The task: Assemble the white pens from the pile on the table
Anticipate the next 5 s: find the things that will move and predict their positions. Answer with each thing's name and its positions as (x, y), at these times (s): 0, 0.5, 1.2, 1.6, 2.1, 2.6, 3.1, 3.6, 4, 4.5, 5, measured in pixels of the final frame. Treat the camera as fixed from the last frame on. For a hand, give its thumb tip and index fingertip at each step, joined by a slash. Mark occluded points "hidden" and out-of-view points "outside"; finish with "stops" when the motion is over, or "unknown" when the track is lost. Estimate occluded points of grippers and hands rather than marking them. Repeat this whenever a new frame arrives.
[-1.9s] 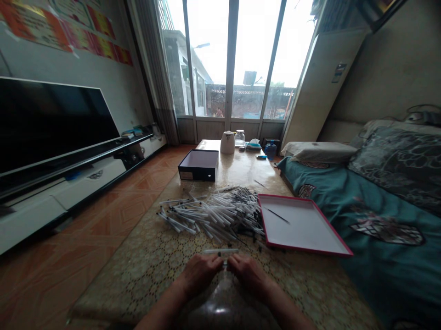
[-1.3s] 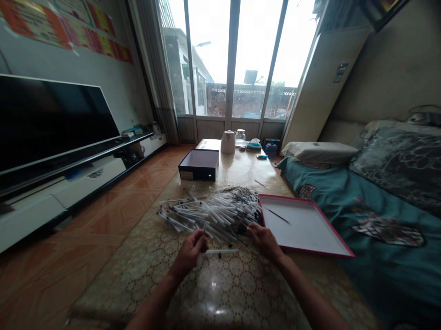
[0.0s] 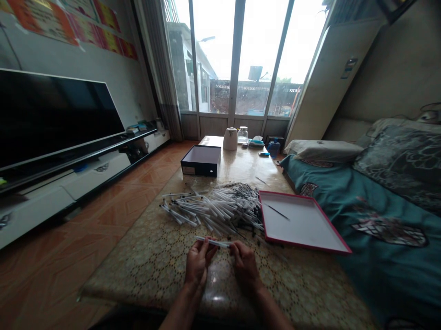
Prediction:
white pen: (214, 242) (214, 242) (214, 243) (213, 243) (214, 242) (214, 243) (214, 243) (202, 231) (217, 220) hidden hidden
white pen: (221, 243) (221, 243) (221, 243) (221, 243) (221, 243) (221, 243) (221, 243) (221, 243) (221, 243) (218, 242) (223, 233)
left hand: (209, 240)/(208, 240) (209, 240)/(208, 240) (209, 240)/(208, 240) (209, 240)/(208, 240) (210, 239)/(209, 243) (210, 239)/(209, 242) (210, 240)/(209, 242) (200, 229)/(199, 232) (220, 224)/(217, 220) (196, 215)/(200, 211) (198, 212)/(203, 211)
right hand: (232, 246)/(229, 249) (232, 246)/(229, 254) (231, 247)/(228, 252) (231, 248)/(228, 252) (231, 248)/(229, 245) (233, 248)/(232, 247) (232, 248)/(230, 249) (255, 227)/(256, 230) (257, 199)/(259, 200) (227, 248)/(221, 248) (232, 244)/(226, 246)

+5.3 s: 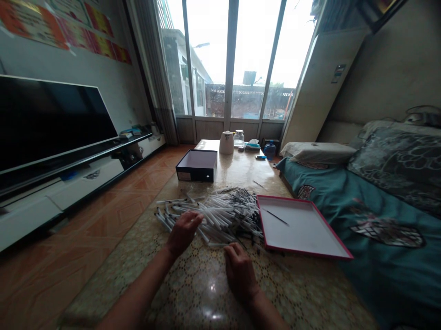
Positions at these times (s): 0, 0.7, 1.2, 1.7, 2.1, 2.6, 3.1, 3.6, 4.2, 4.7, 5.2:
white pen: (220, 245) (220, 245) (220, 245) (220, 245) (222, 245) (215, 253) stops
left hand: (195, 225)/(205, 218) (219, 273)/(219, 273) (218, 277)/(219, 278) (201, 246)/(200, 254) (219, 245)/(219, 246) (212, 251)/(210, 250) stops
right hand: (230, 255)/(223, 255) (231, 268)/(230, 277) (232, 279)/(232, 279) (264, 240)/(264, 245) (248, 210)/(249, 204) (234, 255)/(234, 267) (234, 256)/(234, 256) (235, 255)/(232, 260) (235, 256)/(232, 253) (235, 256)/(232, 260) (235, 258)/(233, 254)

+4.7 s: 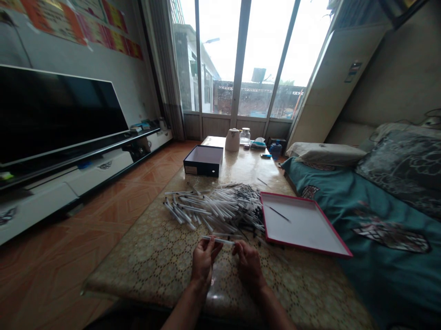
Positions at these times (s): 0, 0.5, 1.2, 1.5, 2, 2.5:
white pen: (218, 240) (218, 240) (218, 240) (206, 236) (221, 231) (225, 235)
left hand: (215, 237)/(214, 239) (214, 236)/(212, 240) (215, 236)/(213, 240) (203, 231)/(202, 236) (219, 231)/(217, 232) (205, 239)/(205, 228)
right hand: (237, 244)/(233, 248) (236, 246)/(235, 242) (236, 248)/(235, 250) (245, 243)/(246, 247) (251, 224)/(254, 222) (250, 238)/(248, 235)

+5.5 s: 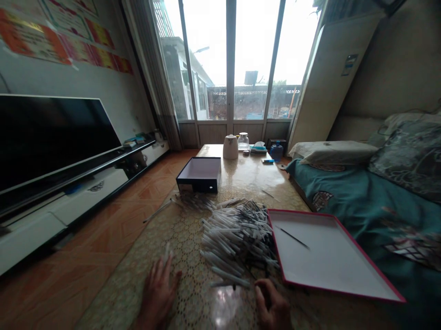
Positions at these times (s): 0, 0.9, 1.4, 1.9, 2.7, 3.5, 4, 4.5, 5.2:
thin black pen refill: (294, 237) (294, 237) (294, 237) (294, 237) (294, 237) (294, 237) (294, 237) (294, 237) (286, 232)
white pen: hidden hidden hidden hidden hidden (264, 301) (222, 311) (204, 293) (204, 293)
bunch of white pens with black tips: (192, 203) (187, 200) (181, 200) (185, 204) stops
left hand: (176, 272)/(171, 256) (200, 209)/(211, 201) (203, 197)/(202, 192) (235, 214)/(236, 215) outside/(206, 312) outside/(226, 310) (215, 297)/(217, 298) (204, 289)/(206, 285) (208, 292)/(211, 289)

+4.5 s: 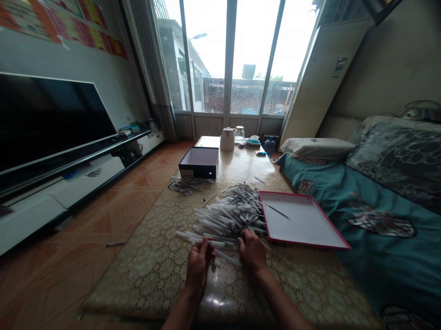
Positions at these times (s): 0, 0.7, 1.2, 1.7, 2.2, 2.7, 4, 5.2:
thin black pen refill: (278, 211) (272, 208) (278, 202) (256, 241) (237, 247) hidden hidden hidden
white pen: (209, 243) (208, 244) (211, 241) (215, 244) (210, 249) (208, 252) (217, 258) (217, 257)
left hand: (209, 240)/(210, 240) (212, 242)/(213, 242) (215, 239)/(216, 240) (214, 244)/(216, 242) (214, 250)/(216, 248) (207, 254)/(211, 251) (221, 257)/(221, 255) (220, 257)/(221, 255)
right hand: (241, 238)/(242, 239) (278, 208)/(274, 209) (279, 207)/(279, 208) (253, 241)/(252, 241) (243, 249)/(242, 247) (248, 256)/(242, 254) (238, 259)/(236, 264) (238, 259)/(235, 265)

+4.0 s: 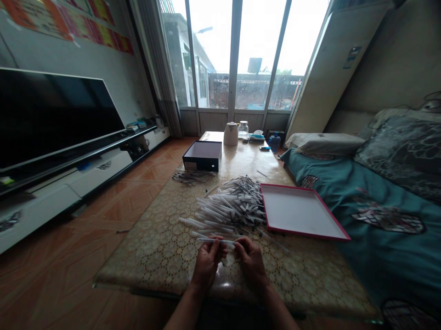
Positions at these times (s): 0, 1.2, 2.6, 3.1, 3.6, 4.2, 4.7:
white pen: (216, 241) (216, 241) (215, 241) (217, 242) (228, 241) (252, 226) hidden
left hand: (219, 241)/(220, 239) (219, 241)/(220, 239) (218, 241)/(220, 239) (219, 242)/(221, 241) (231, 238)/(232, 240) (242, 210)/(247, 206) (227, 219)/(231, 214)
right hand: (236, 243)/(235, 248) (236, 243)/(233, 248) (237, 242)/(234, 250) (236, 243)/(234, 253) (235, 248)/(229, 234) (251, 236)/(248, 234) unknown

